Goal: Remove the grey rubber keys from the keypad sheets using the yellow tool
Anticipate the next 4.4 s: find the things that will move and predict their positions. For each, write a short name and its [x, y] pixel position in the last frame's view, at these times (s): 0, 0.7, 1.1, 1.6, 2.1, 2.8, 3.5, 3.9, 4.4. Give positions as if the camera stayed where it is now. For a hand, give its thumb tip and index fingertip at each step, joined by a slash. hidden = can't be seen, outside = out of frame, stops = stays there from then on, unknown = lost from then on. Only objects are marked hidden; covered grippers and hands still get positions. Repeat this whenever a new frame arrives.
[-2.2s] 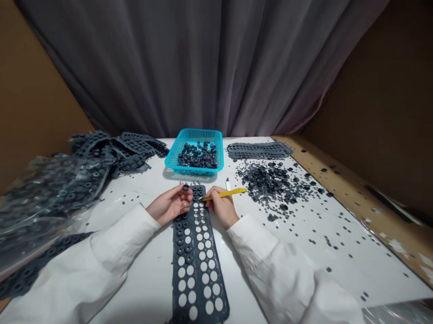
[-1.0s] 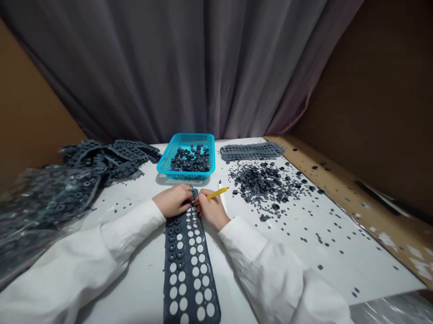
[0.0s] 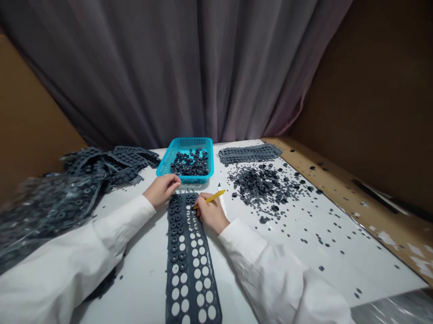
small grey rubber keys: hidden hidden hidden hidden [188, 189] [187, 174] hidden hidden hidden
left hand: [182, 188]/[181, 190] [189, 202]/[191, 200] [191, 203]/[190, 206] [190, 194]/[188, 198] [188, 187]/[191, 190] [188, 166]/[194, 174] [193, 189]/[193, 188] [195, 201]/[197, 203] [195, 193]/[194, 195]
right hand: [200, 200]/[197, 208] [200, 199]/[196, 203] [199, 197]/[197, 205] [200, 197]/[197, 204] [199, 197]/[195, 203] [203, 195]/[199, 199] [205, 195]/[202, 203] stops

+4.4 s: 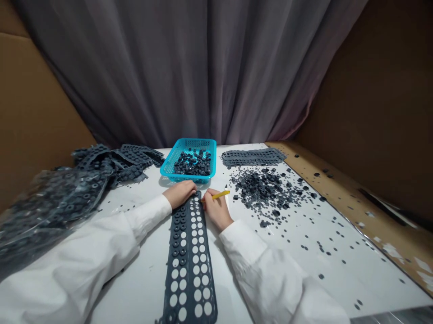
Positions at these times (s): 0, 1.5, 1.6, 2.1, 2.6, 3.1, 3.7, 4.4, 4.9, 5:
yellow plastic tool: [217, 196] [216, 196] [216, 191] [220, 187] [219, 187] [219, 190] [216, 188] stops
left hand: [197, 192]/[196, 195] [186, 188]/[189, 186] [183, 190]/[185, 186] [196, 196]/[200, 193] [198, 190]/[198, 193] [190, 190]/[191, 189] [193, 195]/[197, 192] [194, 191]/[194, 195] [189, 184]/[190, 187] [189, 182]/[188, 184]
right hand: [207, 195]/[204, 203] [204, 191]/[203, 199] [205, 190]/[203, 196] [208, 187]/[205, 193] [208, 188]/[205, 193] [206, 188]/[203, 193] [204, 189]/[200, 194] [203, 188]/[202, 196] unknown

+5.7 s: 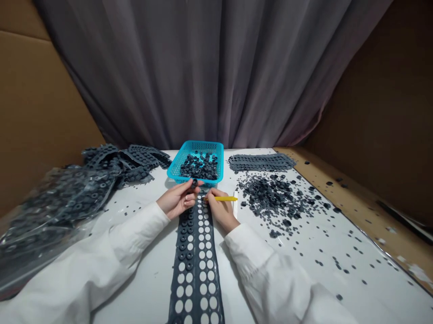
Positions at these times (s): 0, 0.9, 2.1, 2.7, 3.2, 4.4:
small grey rubber keys: [194, 183] [198, 165] hidden hidden hidden hidden
left hand: [192, 179]/[201, 182] [198, 156]/[205, 159] [201, 159]/[203, 152] [196, 188]/[191, 174] [188, 200]/[179, 190] [183, 181]/[182, 176]

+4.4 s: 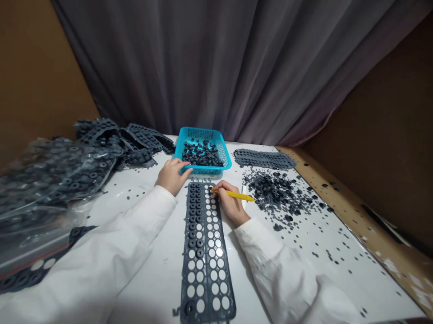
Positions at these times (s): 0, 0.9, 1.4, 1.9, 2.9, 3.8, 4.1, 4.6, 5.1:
yellow plastic tool: [233, 194] [234, 194] [249, 238] [246, 283] [243, 252] [245, 251] [247, 243] [244, 244] [240, 236]
left hand: [192, 169]/[190, 163] [200, 187]/[203, 184] [184, 292]/[188, 282] [191, 303]/[191, 299] [197, 260]/[200, 253] [195, 237]/[193, 240] [193, 231]/[191, 235] [193, 231]/[195, 232] [190, 226]/[188, 233]
right hand: [220, 190]/[214, 192] [219, 189]/[217, 187] [221, 238]/[223, 231] [217, 307]/[220, 297] [216, 251]/[223, 258] [218, 253]/[224, 256] [219, 247]/[224, 247] [217, 244]/[220, 246] [215, 240]/[221, 242]

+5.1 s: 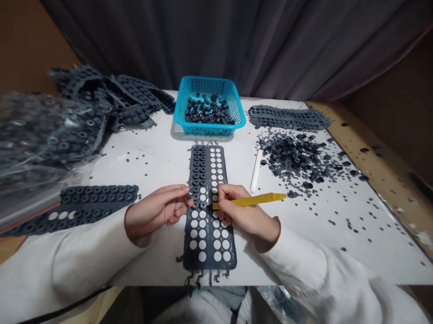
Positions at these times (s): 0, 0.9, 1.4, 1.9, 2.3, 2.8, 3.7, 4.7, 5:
yellow plastic tool: [248, 201] [249, 205] [249, 205] [252, 211] [249, 221] [249, 229] [243, 213] stops
handful of grey rubber keys: [189, 196] hidden hidden [188, 186] [185, 187] [182, 187] hidden hidden hidden
left hand: [191, 190]/[189, 196] [199, 208]/[202, 211] [192, 178]/[193, 180] [187, 182]/[195, 180] [185, 181]/[195, 183] [182, 182]/[192, 183] [190, 189]/[184, 198] [189, 213]/[191, 219] [189, 209]/[192, 220]
right hand: [219, 203]/[225, 206] [219, 205]/[225, 209] [219, 205]/[225, 208] [221, 212]/[222, 211] [222, 224]/[223, 225] [224, 243]/[226, 245] [215, 216]/[217, 214] stops

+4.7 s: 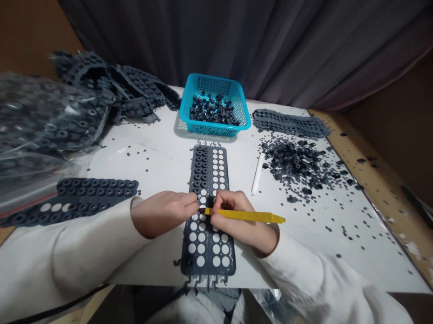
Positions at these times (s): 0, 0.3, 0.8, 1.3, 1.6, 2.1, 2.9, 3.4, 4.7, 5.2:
yellow plastic tool: [244, 216] [243, 213] [244, 212] [246, 214] [248, 211] [245, 210] [240, 208] [240, 205] [234, 214] [310, 161]
handful of grey rubber keys: hidden hidden [171, 186] [187, 189] [179, 190] [177, 189] hidden hidden [193, 194] hidden
left hand: [190, 212]/[192, 218] [190, 208]/[193, 219] [192, 185]/[191, 189] [192, 184]/[195, 191] [187, 176]/[187, 194] [182, 178]/[182, 188] [196, 203]/[203, 200] [193, 201]/[195, 208] [199, 182]/[202, 194] [213, 92]/[216, 90]
right hand: [213, 217]/[218, 216] [213, 217]/[218, 217] [213, 217]/[218, 214] [215, 212]/[214, 202] [217, 205]/[218, 201] [217, 208]/[218, 209] [210, 203]/[215, 208] [212, 203]/[216, 207] [201, 203]/[218, 200] [292, 148]/[304, 149]

